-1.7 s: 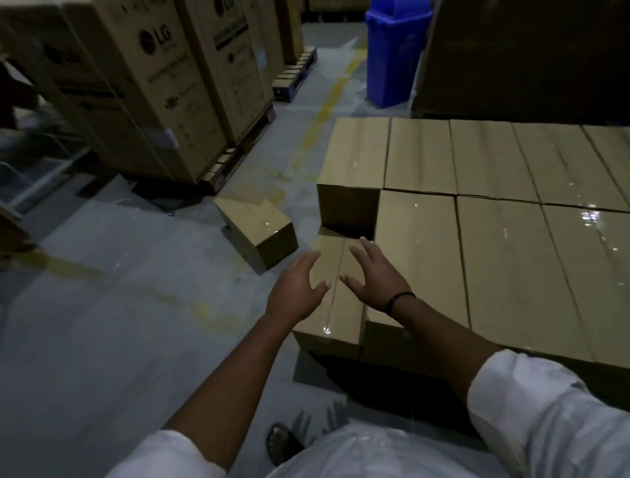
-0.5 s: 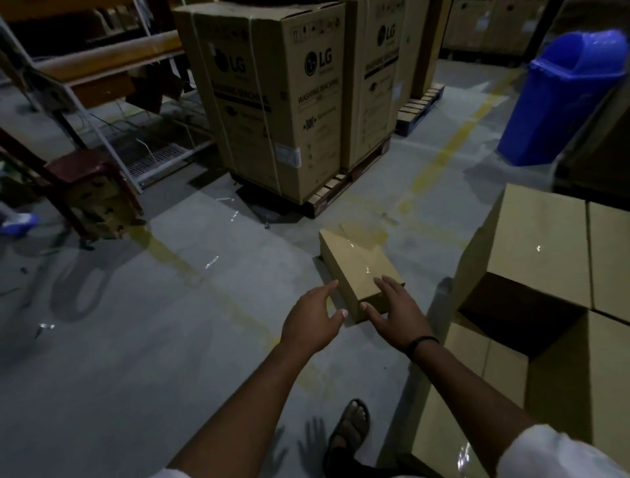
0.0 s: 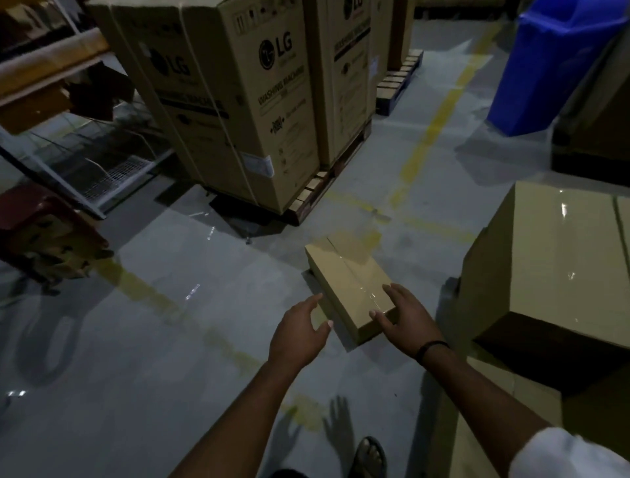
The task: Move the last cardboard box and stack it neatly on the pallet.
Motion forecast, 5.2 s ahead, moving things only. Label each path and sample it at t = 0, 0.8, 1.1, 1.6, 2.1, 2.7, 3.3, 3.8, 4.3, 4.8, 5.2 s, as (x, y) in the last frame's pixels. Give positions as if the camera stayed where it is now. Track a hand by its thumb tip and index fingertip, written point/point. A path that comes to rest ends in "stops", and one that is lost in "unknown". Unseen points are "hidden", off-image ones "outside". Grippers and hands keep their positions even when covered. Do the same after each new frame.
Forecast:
taped brown cardboard box: (350, 281) (350, 281) (350, 281) (350, 281) (349, 280) (367, 259) (381, 254) (419, 302) (448, 407) (510, 465) outside
left hand: (330, 320)/(319, 292) (335, 255)/(329, 249) (339, 254)/(333, 252) (349, 266)/(339, 267) (353, 274)/(333, 268) (362, 245)/(347, 233) (376, 233)/(354, 218) (417, 297)/(394, 263) (442, 422)/(423, 356) outside/(490, 422) outside/(551, 448)
right hand: (373, 310)/(384, 286) (362, 244)/(372, 233) (365, 245)/(372, 236) (368, 256)/(371, 246) (357, 271)/(357, 255) (363, 236)/(377, 226) (379, 237)/(405, 227) (422, 300)/(460, 291) (454, 415)/(511, 411) outside outside

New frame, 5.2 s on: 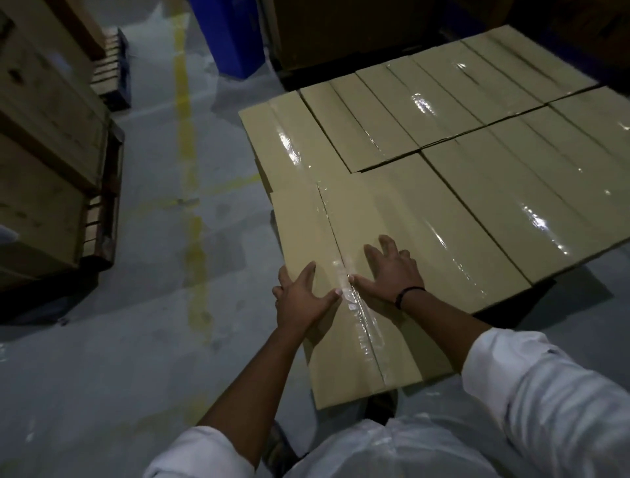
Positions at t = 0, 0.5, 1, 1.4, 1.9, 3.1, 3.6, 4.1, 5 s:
taped brown cardboard box: (346, 279) (354, 264) (351, 262) (350, 264) (352, 264) (355, 268) (354, 264) (353, 263) (349, 261)
left hand: (341, 289)/(311, 262) (353, 278)/(322, 256) (348, 275)/(318, 256) (348, 281)/(318, 257) (348, 314)/(325, 280) (353, 363)/(342, 327) (352, 357)/(344, 325) (352, 358)/(344, 324) (338, 356)/(308, 336)
right hand: (351, 277)/(368, 247) (364, 268)/(369, 239) (372, 270)/(371, 244) (381, 279)/(377, 247) (430, 341)/(417, 294) (432, 337)/(422, 307) (430, 332)/(422, 303) (430, 333)/(423, 304) (418, 339)/(408, 307)

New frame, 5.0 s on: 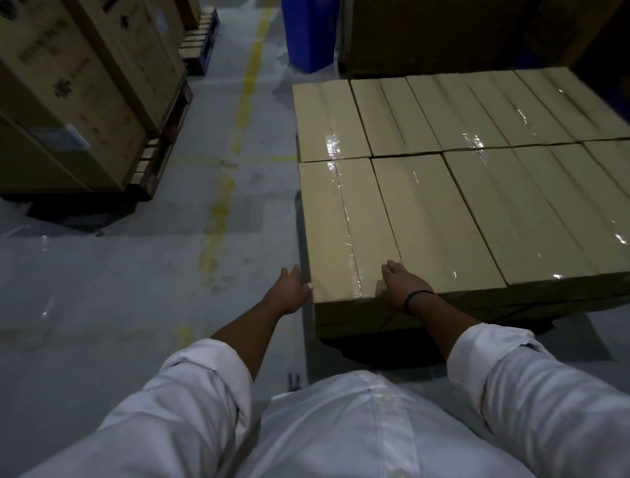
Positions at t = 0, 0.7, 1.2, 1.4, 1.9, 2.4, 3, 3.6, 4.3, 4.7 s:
left hand: (312, 282)/(293, 264) (284, 239)/(272, 237) (290, 188)/(282, 199) (292, 168)/(290, 187) (296, 155)/(294, 163) (300, 165)/(301, 165) (298, 170)/(302, 163) (303, 170)/(302, 166) (304, 173)/(300, 165) (320, 199)/(302, 183)
right hand: (384, 288)/(384, 262) (333, 245)/(335, 225) (326, 194)/(327, 179) (321, 181)/(323, 168) (302, 169)/(305, 161) (303, 179)/(306, 160) (309, 174)/(307, 158) (308, 180)/(308, 159) (313, 186)/(312, 160) (353, 204)/(349, 186)

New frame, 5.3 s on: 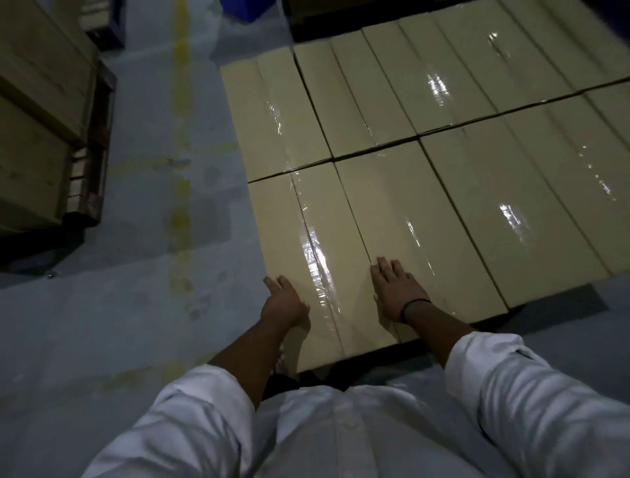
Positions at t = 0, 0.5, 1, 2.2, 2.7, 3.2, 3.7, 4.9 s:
left hand: (306, 304)/(275, 276) (355, 365)/(330, 314) (355, 358)/(349, 322) (358, 357)/(353, 320) (371, 370)/(359, 328) (416, 397)/(406, 359) (494, 353)/(480, 325) (478, 320)/(480, 295)
right hand: (378, 293)/(376, 263) (395, 346)/(389, 307) (411, 347)/(395, 325) (408, 339)/(396, 318) (420, 352)/(401, 325) (502, 386)/(490, 352) (550, 338)/(539, 317) (501, 309)/(488, 278)

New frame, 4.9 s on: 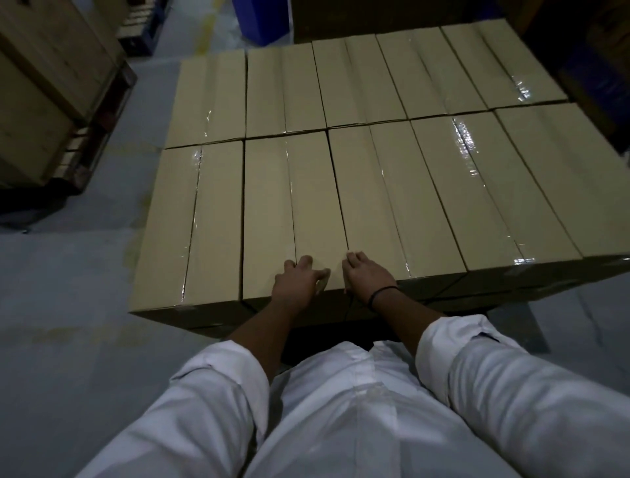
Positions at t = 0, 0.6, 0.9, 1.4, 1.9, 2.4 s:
left hand: (315, 289)/(327, 268) (278, 306)/(280, 269) (238, 302)/(256, 269) (242, 299)/(257, 269) (306, 284)/(303, 272) (370, 279)/(370, 262)
right hand: (349, 287)/(345, 256) (352, 289)/(349, 268) (351, 292)/(347, 271) (356, 286)/(348, 269) (395, 290)/(387, 275) (475, 283)/(465, 266)

